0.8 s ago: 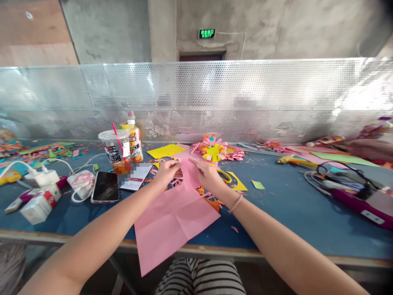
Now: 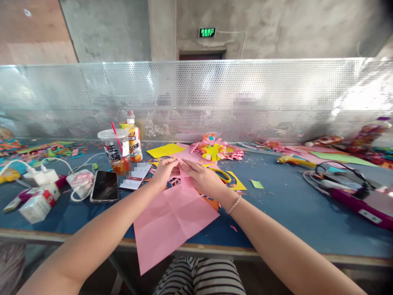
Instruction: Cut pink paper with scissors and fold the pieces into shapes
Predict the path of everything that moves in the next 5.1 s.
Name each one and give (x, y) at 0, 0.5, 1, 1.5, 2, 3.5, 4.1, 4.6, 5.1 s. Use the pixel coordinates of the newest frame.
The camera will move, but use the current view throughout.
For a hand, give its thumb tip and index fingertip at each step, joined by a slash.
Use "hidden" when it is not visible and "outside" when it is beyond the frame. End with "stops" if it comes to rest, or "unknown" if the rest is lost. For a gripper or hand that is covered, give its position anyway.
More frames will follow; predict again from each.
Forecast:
small pink paper square: (186, 175) (187, 176) (189, 180) (188, 181) (188, 181) (192, 183) (192, 183) (193, 182) (195, 179)
left hand: (181, 162)/(183, 163) (183, 160)/(184, 164) (185, 164)/(187, 166) (185, 163)/(187, 166) (185, 163)/(187, 167) (192, 171)/(192, 176) (193, 171)/(194, 175) (194, 172)/(194, 176) (194, 174)/(190, 181)
right hand: (195, 176)/(179, 163) (193, 177)/(178, 165) (188, 169)/(193, 176) (188, 169)/(194, 176) (187, 169)/(193, 176) (190, 167)/(190, 169) (190, 167)/(191, 167) (192, 165)/(194, 167) (196, 161)/(199, 164)

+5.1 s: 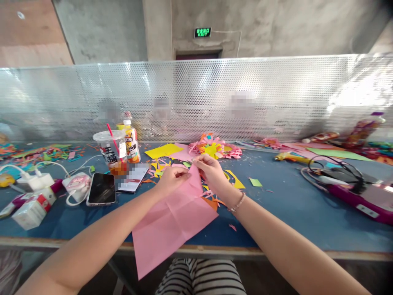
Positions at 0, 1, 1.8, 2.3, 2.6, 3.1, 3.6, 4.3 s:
small pink paper square: (193, 179) (192, 177) (186, 174) (186, 173) (186, 173) (187, 171) (192, 180) (188, 182)
left hand: (192, 174)/(188, 181) (189, 173)/(186, 180) (185, 167)/(183, 170) (181, 162)/(184, 168) (184, 166)/(183, 170) (184, 165)/(181, 170) (188, 169)/(184, 174) (183, 164)/(184, 167)
right hand: (194, 160)/(196, 163) (193, 163)/(196, 168) (186, 168)/(193, 172) (187, 168)/(195, 171) (188, 167)/(195, 170) (190, 163)/(191, 167) (191, 166)/(192, 170) (186, 170)/(186, 174)

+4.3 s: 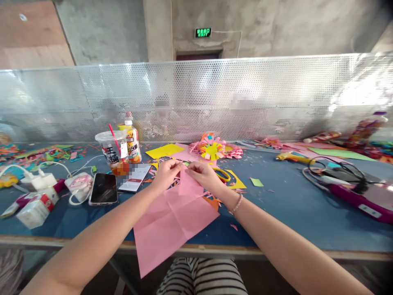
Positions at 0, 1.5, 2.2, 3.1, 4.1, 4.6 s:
small pink paper square: (189, 182) (181, 168) (179, 165) (182, 155) (187, 168) (180, 156)
scissors with red and yellow handles: (220, 174) (220, 174) hidden hidden (208, 168) (203, 168)
left hand: (184, 164)/(185, 167) (172, 155)/(170, 160) (170, 154)/(168, 160) (178, 162)/(172, 153) (186, 168)/(184, 168) (178, 162)/(176, 160)
right hand: (187, 169)/(187, 174) (195, 163)/(197, 169) (195, 162)/(197, 167) (195, 164)/(195, 156) (207, 170)/(203, 163) unknown

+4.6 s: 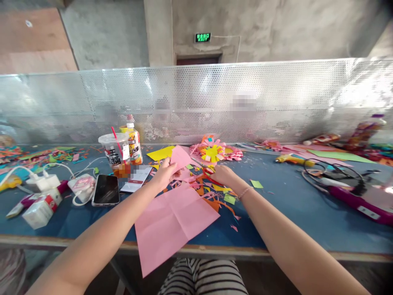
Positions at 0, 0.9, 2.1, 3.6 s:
small pink paper square: (181, 158) (170, 150) (173, 150) (176, 153)
scissors with red and yellow handles: (204, 170) (194, 170) (192, 171) (192, 173)
left hand: (180, 164)/(177, 162) (173, 158)/(171, 156) (173, 158)/(172, 160) (176, 160)/(172, 165)

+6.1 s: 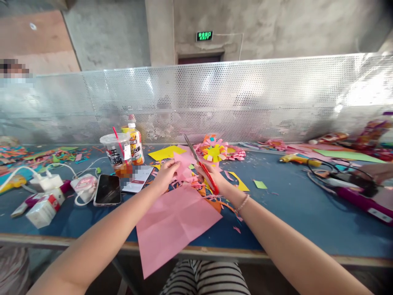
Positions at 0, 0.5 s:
left hand: (181, 163)/(182, 164) (175, 159)/(173, 167)

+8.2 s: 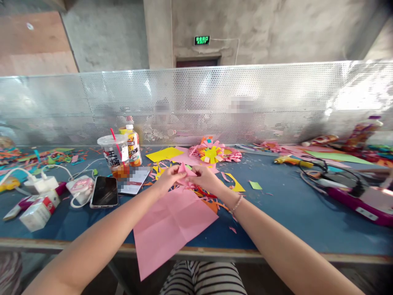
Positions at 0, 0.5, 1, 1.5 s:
right hand: (187, 177)/(197, 178) (190, 175)/(191, 173) (197, 170)/(192, 167) (189, 170)/(193, 163)

